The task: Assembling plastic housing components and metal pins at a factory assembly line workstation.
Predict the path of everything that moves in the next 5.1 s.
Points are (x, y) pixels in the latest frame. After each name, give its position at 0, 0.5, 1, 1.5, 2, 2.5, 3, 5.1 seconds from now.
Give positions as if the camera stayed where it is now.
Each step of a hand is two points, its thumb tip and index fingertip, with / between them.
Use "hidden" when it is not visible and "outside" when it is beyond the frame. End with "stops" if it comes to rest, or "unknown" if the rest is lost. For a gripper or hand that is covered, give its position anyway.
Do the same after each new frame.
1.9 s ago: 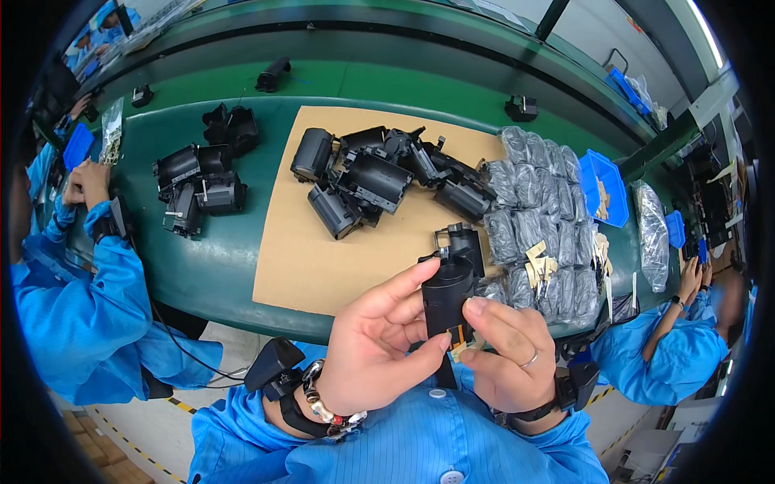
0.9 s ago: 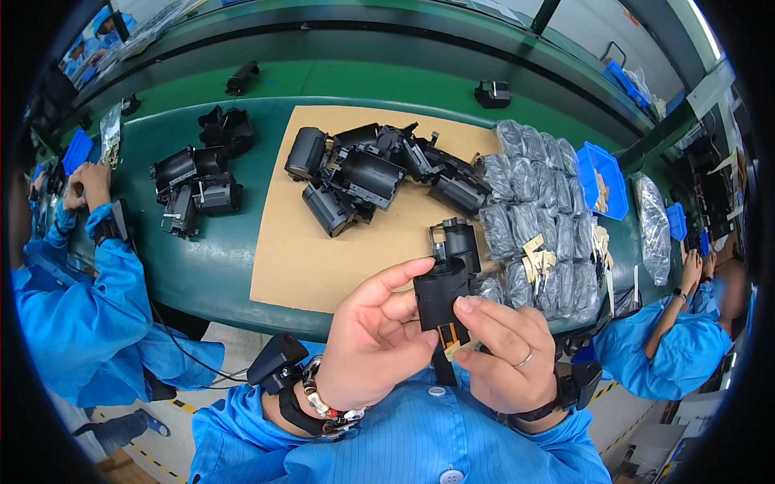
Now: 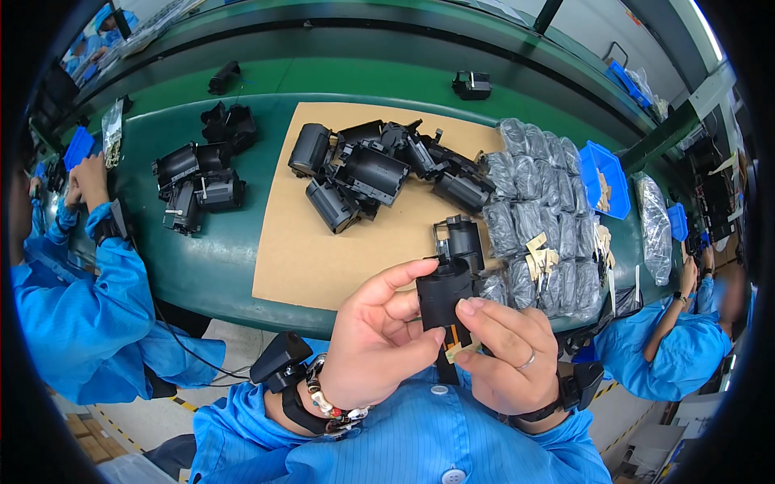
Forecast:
black plastic housing: (446, 299) (461, 315) (468, 319) (467, 333) (449, 316) (453, 300) (442, 297) (471, 311)
metal pin with tagged white lever: (458, 351) (480, 329) (488, 327) hidden hidden hidden (438, 302) (436, 311)
left hand: (437, 336)/(428, 258) (458, 354)/(454, 270) (463, 367)/(462, 279) (455, 372)/(462, 294) (440, 346)/(436, 292) (428, 337)/(434, 294) (422, 327)/(411, 304) (417, 332)/(418, 282)
right hand: (460, 355)/(471, 353) (489, 332)/(492, 329) (468, 336)/(485, 282) (471, 302)/(474, 283) (469, 330)/(473, 305) (454, 334)/(469, 321) (549, 311)/(559, 314) (442, 335)/(451, 282)

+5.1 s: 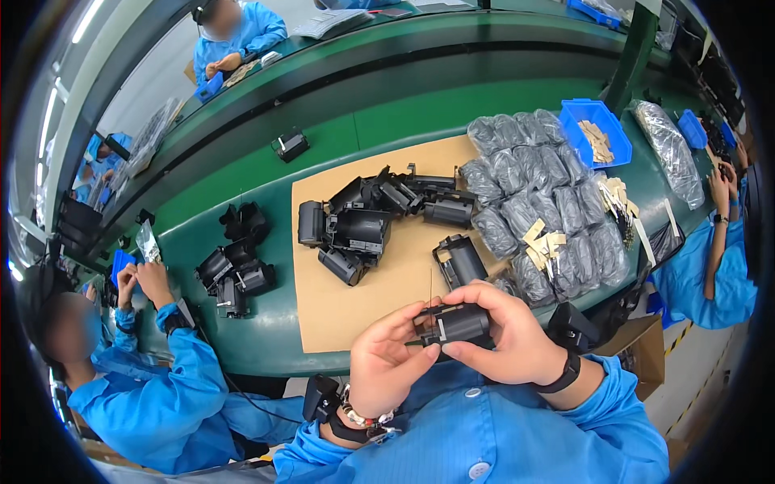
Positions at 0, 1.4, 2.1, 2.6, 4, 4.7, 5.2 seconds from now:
black plastic housing: (458, 325) (221, 277) (220, 268) stops
black plastic housing: (460, 261) (460, 261) (460, 261) (460, 261) (459, 263) (459, 309) (441, 304)
metal pin with tagged white lever: hidden (542, 250) (493, 274) (482, 313) (515, 284) (466, 306) (430, 320)
left hand: (433, 350)/(419, 309) (197, 259)/(189, 251) (416, 328)/(421, 297) (467, 321)/(469, 312) (451, 301)/(454, 281) (444, 336)/(437, 279) (442, 346)/(419, 278)
right hand: (450, 349)/(445, 302) (554, 251)/(554, 237) (525, 272)/(519, 265) (480, 324)/(481, 305) (525, 300)/(521, 300) (479, 314)/(496, 265) (462, 339)/(466, 339)

